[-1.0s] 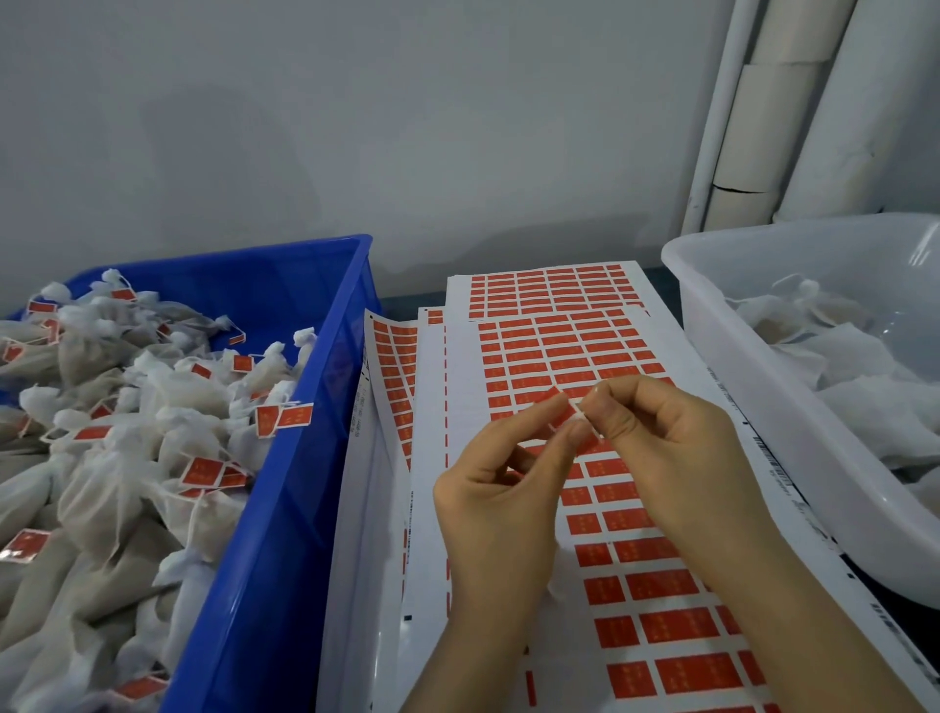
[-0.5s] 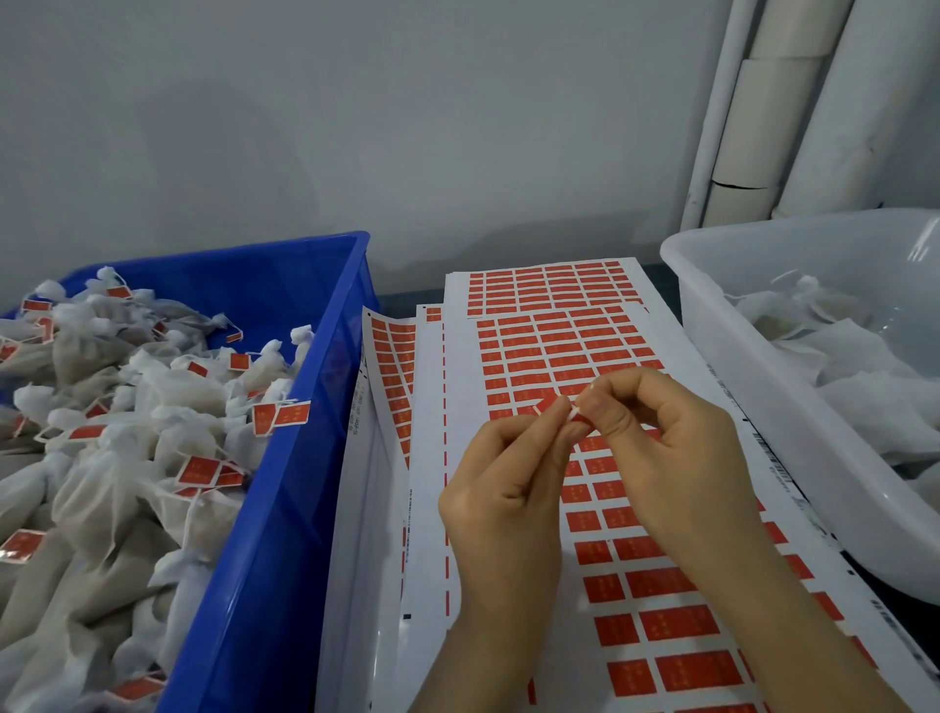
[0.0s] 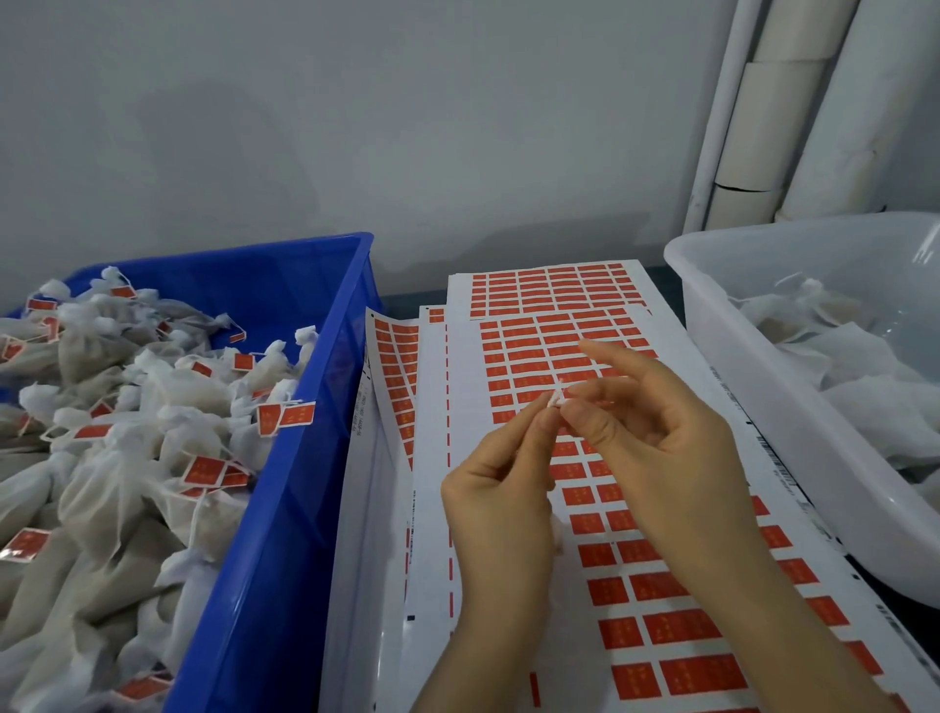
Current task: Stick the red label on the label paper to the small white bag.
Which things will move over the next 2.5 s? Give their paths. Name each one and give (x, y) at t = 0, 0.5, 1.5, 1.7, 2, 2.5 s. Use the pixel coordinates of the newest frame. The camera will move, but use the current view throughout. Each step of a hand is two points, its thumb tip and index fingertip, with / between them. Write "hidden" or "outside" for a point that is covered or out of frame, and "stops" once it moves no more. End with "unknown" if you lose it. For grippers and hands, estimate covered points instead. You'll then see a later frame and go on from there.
red label: (558, 401) (549, 405) (548, 418) (548, 431) (552, 417) (559, 421)
small white drawstring bag: (555, 538) (566, 566) (572, 562) stops
left hand: (555, 416)/(563, 395) (543, 402)/(564, 389) (548, 413)/(552, 411) (545, 430)/(550, 434) (550, 414)/(554, 411) (542, 406)/(551, 411)
right hand: (570, 409)/(579, 358) (567, 414)/(596, 369) (558, 422)/(561, 419) (551, 428)/(551, 437) (564, 424)/(559, 424) (575, 427)/(564, 413)

